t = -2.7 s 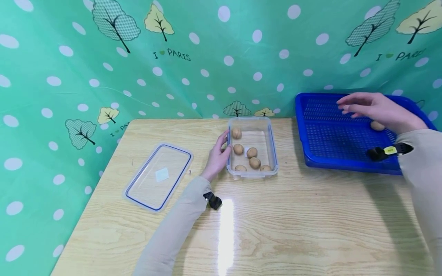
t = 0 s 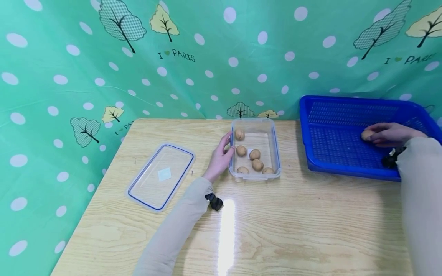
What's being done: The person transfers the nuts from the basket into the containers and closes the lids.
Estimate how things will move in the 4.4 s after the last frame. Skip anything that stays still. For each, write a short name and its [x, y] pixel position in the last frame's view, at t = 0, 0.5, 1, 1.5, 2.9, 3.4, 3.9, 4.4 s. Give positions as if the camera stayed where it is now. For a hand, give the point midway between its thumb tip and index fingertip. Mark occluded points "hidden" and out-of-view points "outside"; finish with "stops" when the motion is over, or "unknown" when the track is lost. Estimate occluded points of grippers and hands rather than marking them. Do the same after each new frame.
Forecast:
brown walnut: [368, 136] [358, 126] [347, 122] [339, 121] [299, 118] [273, 121] [257, 132] hidden
right hand: [367, 135] [355, 125] [348, 120] [340, 119] [297, 116] [270, 120] [255, 125] [256, 125]

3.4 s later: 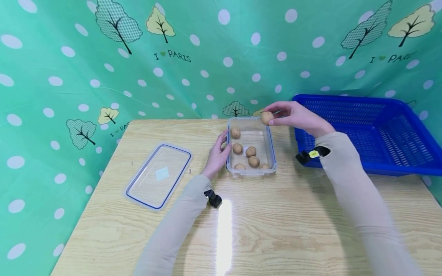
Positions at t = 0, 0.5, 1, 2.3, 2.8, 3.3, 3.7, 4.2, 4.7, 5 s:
brown walnut: [267, 118] [252, 129] hidden hidden hidden hidden hidden hidden hidden hidden
clear plastic lid with blue seal: [159, 176] [159, 176] [159, 176] [159, 176] [159, 176] [159, 176] [160, 177] [172, 168] [176, 163] [175, 156]
left hand: [227, 136] [227, 136] [227, 136] [191, 139] [165, 144] [150, 150] [147, 157] [148, 159] [150, 155] [149, 149]
right hand: [265, 117] [250, 123] [251, 123] [223, 141] [208, 149] [194, 156] [187, 160] [188, 164] [191, 156] [192, 147]

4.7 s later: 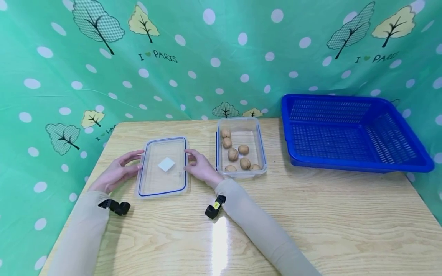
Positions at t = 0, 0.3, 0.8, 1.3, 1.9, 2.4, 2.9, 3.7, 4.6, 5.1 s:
clear plastic lid with blue seal: [164, 166] [163, 159] [175, 150] [196, 143] [208, 128] [215, 111] [222, 135] [228, 144] [241, 140] [241, 144]
left hand: [138, 158] [136, 153] [145, 146] [165, 140] [174, 125] [178, 120] [186, 142] [200, 149] [216, 146] [216, 149]
right hand: [180, 159] [180, 150] [194, 140] [216, 134] [234, 122] [246, 114] [247, 130] [249, 141] [259, 139] [259, 141]

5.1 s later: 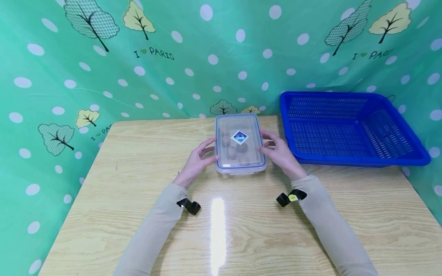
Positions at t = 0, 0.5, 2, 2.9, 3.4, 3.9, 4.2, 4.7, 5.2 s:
clear plastic lid with blue seal: [240, 142] [237, 142] [221, 139] stops
clear plastic container with blue latches: [240, 146] [237, 146] [221, 143] stops
left hand: [215, 148] [213, 148] [195, 143] [195, 142] [196, 139] [193, 135] [196, 136] stops
right hand: [258, 139] [255, 140] [241, 136] [238, 130] [239, 132] [241, 129] [238, 128] unknown

